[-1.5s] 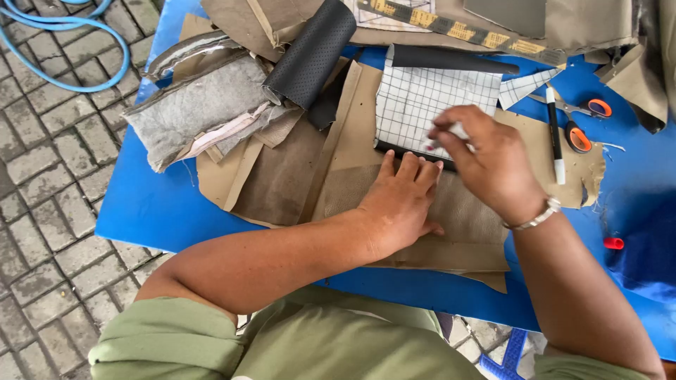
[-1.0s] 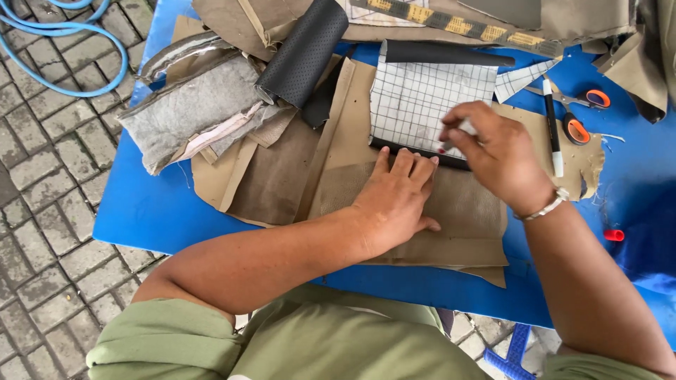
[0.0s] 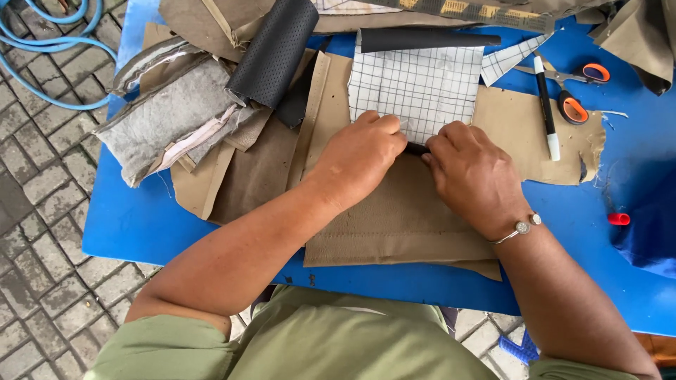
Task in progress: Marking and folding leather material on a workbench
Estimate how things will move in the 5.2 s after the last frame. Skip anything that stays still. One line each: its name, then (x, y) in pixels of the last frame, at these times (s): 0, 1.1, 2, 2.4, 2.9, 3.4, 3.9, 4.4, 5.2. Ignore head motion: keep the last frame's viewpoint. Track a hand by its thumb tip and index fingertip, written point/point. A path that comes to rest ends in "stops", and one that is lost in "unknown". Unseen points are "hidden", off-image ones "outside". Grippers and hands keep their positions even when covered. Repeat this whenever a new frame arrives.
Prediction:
black leather sheet with white grid backing: (415, 91) (418, 85) (406, 84) (407, 80) (411, 83) (411, 87) (412, 72) (413, 70) (417, 76)
small white glue tube with red tip: hidden hidden (382, 89) (386, 100) (416, 109) (487, 129) (365, 106) (387, 99) (363, 107)
left hand: (396, 149)/(393, 157) (427, 195)/(419, 141) (432, 201)/(419, 138) (424, 204)/(417, 151) (426, 200)/(418, 148) (428, 204)/(419, 141) (424, 205)/(412, 156) stops
right hand: (430, 158)/(437, 154) (444, 137)/(437, 138) (384, 73)/(370, 53) (387, 93)/(375, 80) (408, 108)/(403, 95) (492, 121)/(483, 116) (364, 105)/(354, 94) (378, 104)/(375, 96) (357, 106)/(350, 95)

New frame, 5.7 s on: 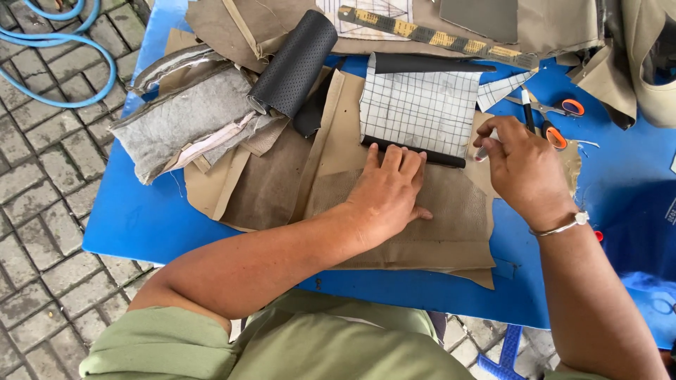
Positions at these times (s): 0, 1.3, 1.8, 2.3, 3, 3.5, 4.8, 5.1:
black leather sheet with white grid backing: (418, 108) (424, 103) (423, 106) (424, 103) (427, 99) (425, 100) (426, 85) (421, 99)
small white glue tube with red tip: (487, 146) hidden hidden hidden hidden hidden (388, 110) (441, 124)
left hand: (430, 217)/(420, 161) (417, 187)/(411, 166) (403, 154)/(403, 150) (404, 148)/(405, 148) (421, 183)/(423, 156) (436, 200)/(426, 146) (431, 198)/(420, 156) (431, 201)/(422, 153)
right hand: (486, 141)/(483, 132) (441, 158)/(444, 140) (433, 165)/(439, 152) (437, 150)/(440, 152) (443, 150)/(434, 146) (441, 145)/(437, 145) (389, 104)/(381, 95) (441, 120)/(437, 108)

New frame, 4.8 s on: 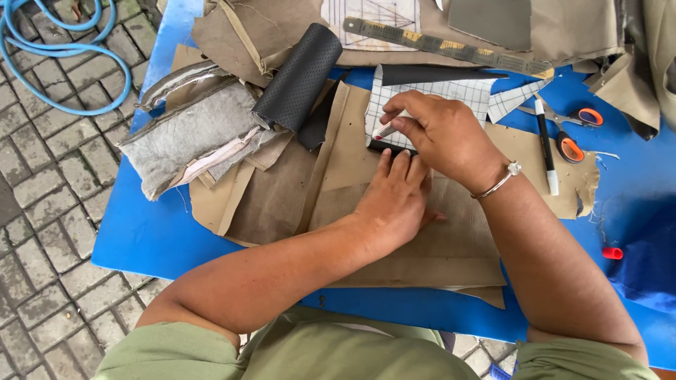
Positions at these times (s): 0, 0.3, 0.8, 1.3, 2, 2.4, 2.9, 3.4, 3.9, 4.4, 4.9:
black leather sheet with white grid backing: (433, 97) (427, 112) (430, 114) (433, 117) (435, 115) (433, 113) (431, 123) (426, 127) (427, 133) stops
small white glue tube with red tip: (392, 126) (447, 138) (440, 142) (472, 145) hidden hidden hidden hidden hidden hidden hidden
left hand: (438, 213)/(427, 170) (438, 216)/(429, 167) (439, 216)/(430, 164) (440, 217)/(431, 165) (427, 191)/(429, 162) (417, 163)/(423, 156) (405, 167)/(406, 176) (407, 177)/(404, 178) (405, 181)/(402, 187) (418, 214)/(423, 197) (433, 234)/(433, 188)
right hand: (393, 120)/(385, 110) (448, 135)/(443, 123) (438, 137)/(435, 127) (469, 141)/(467, 132) (469, 164)/(466, 151) (455, 163)/(458, 165) (456, 176)/(455, 183) (458, 176)/(454, 183) (450, 186)/(449, 193) (453, 183)/(448, 191) (489, 176)/(468, 135)

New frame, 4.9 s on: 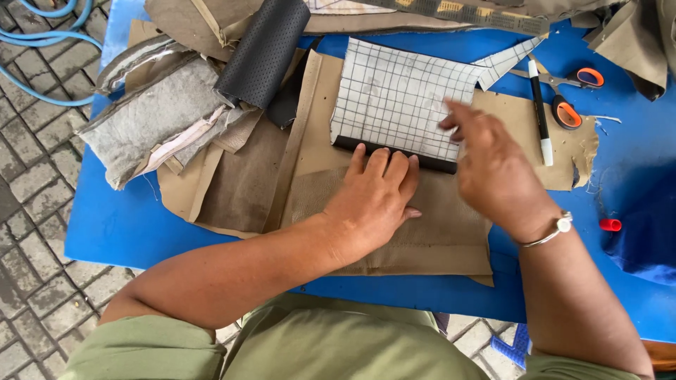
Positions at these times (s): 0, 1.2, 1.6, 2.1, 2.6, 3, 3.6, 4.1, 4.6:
black leather sheet with white grid backing: (402, 106) (395, 90) (397, 107) (398, 108) (398, 89) (398, 107) (402, 94) (402, 108) (403, 106)
small white glue tube with red tip: hidden (361, 125) (415, 138) (438, 145) (355, 128) (453, 150) (339, 130) (458, 154) hidden
left hand: (415, 212)/(413, 164) (410, 225)/(407, 182) (410, 224)/(405, 179) (415, 226)/(406, 173) (408, 223)/(401, 188) (406, 220)/(403, 177) (415, 224)/(403, 187) (413, 226)/(408, 166) (397, 203)/(391, 181)
right hand: (470, 147)/(445, 103) (365, 114)/(346, 102) (422, 126)/(406, 115) (438, 137)/(429, 121) (354, 125)/(335, 115) (457, 142)/(444, 128) (339, 127)/(324, 115) (466, 144)/(452, 128) (418, 167)/(422, 160)

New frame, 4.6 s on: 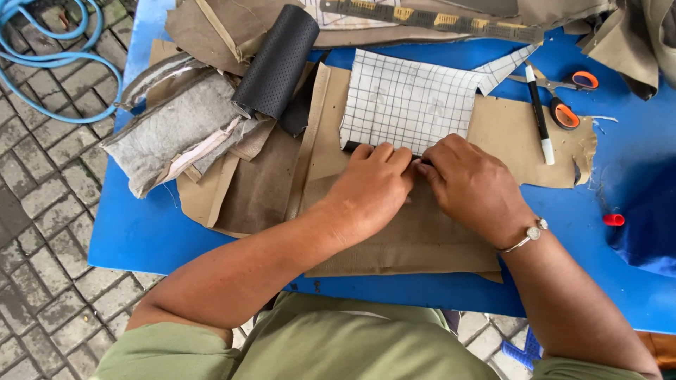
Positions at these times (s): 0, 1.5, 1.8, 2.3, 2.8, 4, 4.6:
black leather sheet with white grid backing: (410, 109) (411, 101) (408, 103) (411, 91) (405, 92) (408, 103) (409, 90)
small white glue tube with red tip: hidden hidden (469, 126) (372, 111) (389, 118) (429, 121) (368, 113)
left hand: (407, 202)/(400, 181) (410, 169)/(410, 156) (422, 196)/(420, 149) (424, 199)/(418, 165) (419, 200)/(417, 163) (420, 201)/(418, 154) (415, 199)/(412, 166)
right hand: (426, 166)/(430, 160) (434, 147)/(433, 150) (471, 139)/(465, 92) (368, 101)/(348, 80) (386, 108)/(382, 101) (429, 117)/(420, 103) (363, 111)/(355, 99)

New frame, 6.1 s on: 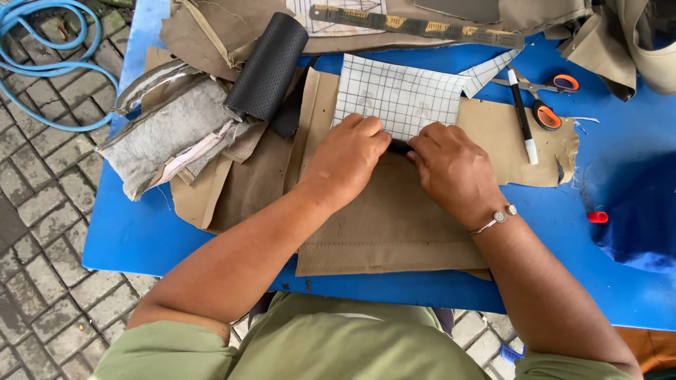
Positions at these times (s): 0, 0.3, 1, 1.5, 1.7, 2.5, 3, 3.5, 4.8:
black leather sheet with white grid backing: (398, 103) (398, 101) (398, 97) (393, 99) (407, 88) (407, 94) (397, 104) stops
small white glue tube with red tip: hidden hidden hidden (384, 89) (353, 94) (368, 94) (453, 123) (435, 132) hidden
left hand: (382, 148)/(379, 152) (381, 142)/(383, 143) (395, 164)/(399, 140) (413, 177)/(399, 135) (410, 178)/(398, 154) (408, 185)/(398, 146) (407, 189)/(398, 142) (398, 171)/(393, 145) (400, 168)/(410, 138)
right hand: (414, 154)/(418, 150) (416, 144)/(418, 147) (419, 144)/(415, 140) (379, 95)/(364, 63) (345, 96)/(331, 74) (359, 100)/(349, 76) (450, 120)/(444, 100) (435, 135)/(434, 125) (428, 140)/(426, 134)

